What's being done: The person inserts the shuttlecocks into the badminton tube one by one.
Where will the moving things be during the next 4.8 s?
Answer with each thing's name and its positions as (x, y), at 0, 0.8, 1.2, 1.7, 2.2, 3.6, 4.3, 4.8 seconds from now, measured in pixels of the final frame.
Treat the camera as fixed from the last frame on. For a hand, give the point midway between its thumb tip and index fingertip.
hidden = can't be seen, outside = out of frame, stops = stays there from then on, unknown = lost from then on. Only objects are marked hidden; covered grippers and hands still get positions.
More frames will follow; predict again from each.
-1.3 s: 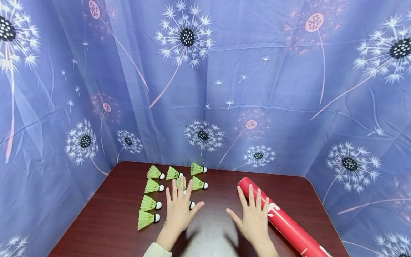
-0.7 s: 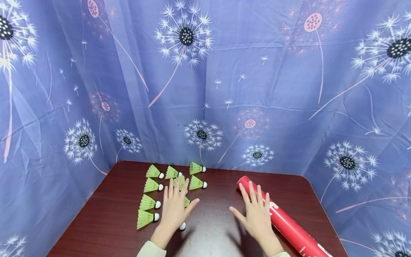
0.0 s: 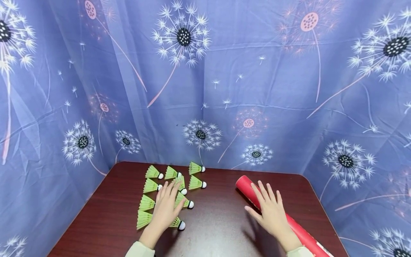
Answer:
red badminton tube: (284, 223) (284, 223) (284, 223) (281, 221) (282, 222) (284, 219) (278, 217) (274, 218)
yellow-green shuttlecock: (175, 223) (175, 223) (175, 223) (175, 223) (175, 221) (174, 222) (174, 211) (179, 200)
left hand: (185, 191) (170, 198) (169, 207) (170, 214) (171, 220) (171, 220) (170, 211) (173, 199)
right hand: (251, 196) (260, 199) (261, 201) (262, 204) (263, 208) (262, 208) (254, 210) (249, 213)

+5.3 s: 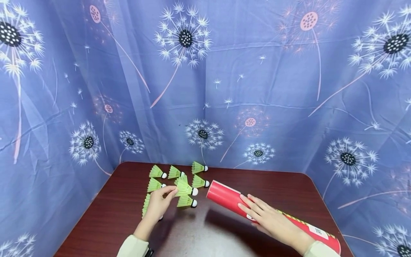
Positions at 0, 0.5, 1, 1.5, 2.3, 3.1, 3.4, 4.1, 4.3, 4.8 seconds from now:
red badminton tube: (272, 218) (268, 218) (264, 217) (259, 216) (259, 218) (258, 218) (258, 216) (261, 217) stops
yellow-green shuttlecock: (186, 189) (191, 189) (199, 187) (199, 188) (201, 191) (199, 193) (200, 191) (203, 190) stops
left hand: (180, 190) (186, 190) (194, 190) (196, 192) (200, 197) (199, 198) (196, 195) (181, 197) (182, 199) (182, 201)
right hand: (248, 215) (245, 218) (242, 216) (237, 216) (237, 217) (236, 218) (237, 216) (239, 216) stops

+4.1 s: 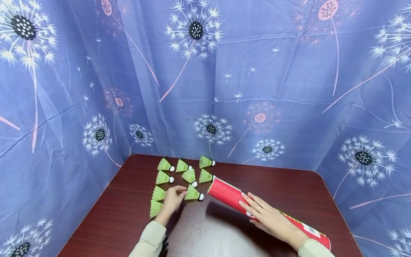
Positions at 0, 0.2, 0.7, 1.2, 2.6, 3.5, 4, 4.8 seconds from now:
yellow-green shuttlecock: (194, 194) (194, 194) (194, 194) (191, 189) (203, 188) (203, 191) (203, 189) (207, 189)
left hand: (188, 191) (189, 193) (190, 195) (186, 189) (201, 188) (206, 193) (207, 193) (190, 193)

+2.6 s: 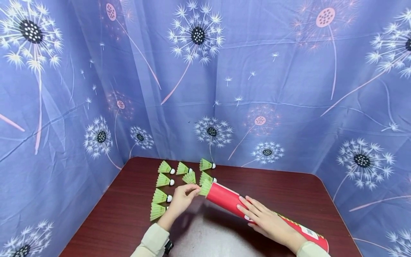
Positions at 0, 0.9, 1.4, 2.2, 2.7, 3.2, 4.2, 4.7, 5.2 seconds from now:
yellow-green shuttlecock: (158, 211) (158, 211) (158, 211) (158, 211) (158, 211) (158, 211) (162, 210) (166, 206) (174, 200)
left hand: (202, 190) (207, 195) (208, 195) (191, 195) (168, 191) (153, 204) (157, 210) (161, 206) (168, 200)

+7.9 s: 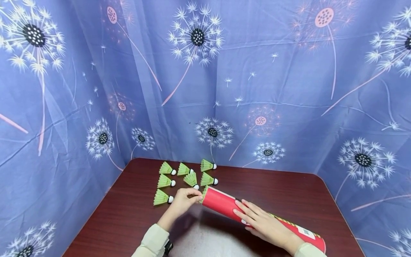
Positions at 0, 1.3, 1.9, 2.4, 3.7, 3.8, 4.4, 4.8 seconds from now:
left hand: (204, 198) (206, 198) (206, 196) (180, 188) (157, 197) (158, 197) (158, 196) (162, 195)

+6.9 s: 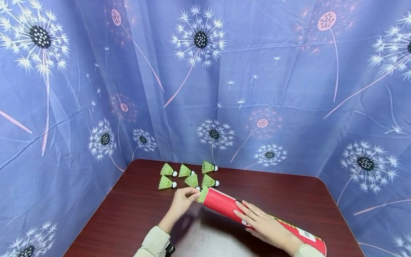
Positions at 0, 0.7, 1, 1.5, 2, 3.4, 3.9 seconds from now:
left hand: (202, 195) (207, 199) (208, 199) (206, 197) (183, 186) (162, 184) (162, 185)

